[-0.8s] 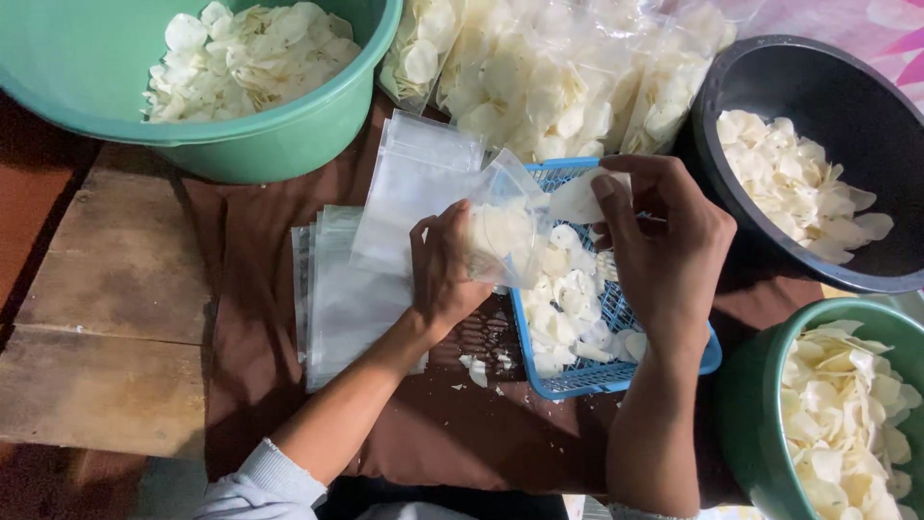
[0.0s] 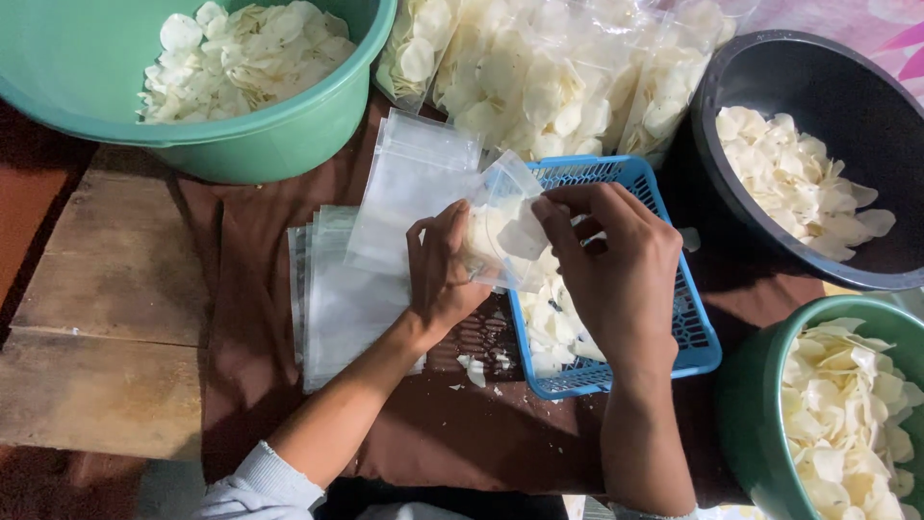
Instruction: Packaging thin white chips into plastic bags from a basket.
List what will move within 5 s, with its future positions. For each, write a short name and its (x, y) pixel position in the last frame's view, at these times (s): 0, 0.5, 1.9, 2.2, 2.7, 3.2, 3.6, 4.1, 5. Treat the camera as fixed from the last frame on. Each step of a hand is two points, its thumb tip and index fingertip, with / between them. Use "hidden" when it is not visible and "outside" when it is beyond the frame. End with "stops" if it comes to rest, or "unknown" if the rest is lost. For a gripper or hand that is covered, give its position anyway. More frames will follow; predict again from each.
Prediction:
clear zip bag partly filled with chips: (502, 224) (504, 225) (487, 209) (489, 210) (493, 216) (498, 218) (495, 222) (500, 222) (511, 234)
pair of round white chips: hidden hidden hidden hidden (556, 248) (599, 193) (561, 230) (556, 210) hidden
right hand: (546, 214)/(550, 204) (533, 221)/(550, 195) (539, 277)/(540, 241) (532, 271)/(537, 236) (555, 260)/(567, 241) (591, 196)/(610, 194) (557, 225)/(565, 206) (565, 222)/(551, 183) (537, 209)/(544, 207)

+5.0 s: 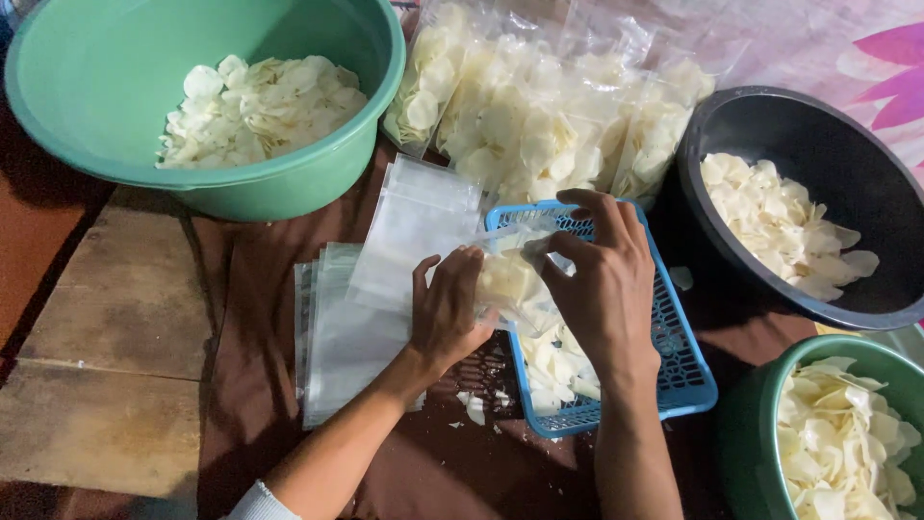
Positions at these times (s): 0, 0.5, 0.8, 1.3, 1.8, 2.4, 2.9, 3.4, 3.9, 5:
clear zip bag partly filled with chips: (513, 277) (510, 283) (489, 255) (466, 247) (471, 253) (476, 256) (487, 262) (503, 271) (504, 274) (471, 252)
oval white chip: hidden hidden hidden hidden hidden (550, 257) (551, 253) (525, 274) hidden hidden
left hand: (490, 297)/(482, 254) (493, 295)/(485, 250) (491, 289)/(459, 234) (495, 279)/(445, 235) (496, 281)/(453, 240) (497, 281)/(457, 237) (498, 290)/(465, 243) (504, 297)/(475, 252) (506, 301)/(476, 256) (491, 275)/(446, 236)
right hand: (538, 255)/(544, 253) (548, 284)/(556, 297) (560, 257)/(532, 227) (564, 322)/(539, 297) (542, 309)/(548, 295) (572, 271)/(568, 272) (570, 267)/(574, 301) (542, 295)/(560, 305) (554, 293)/(544, 270) (559, 253)/(559, 242)

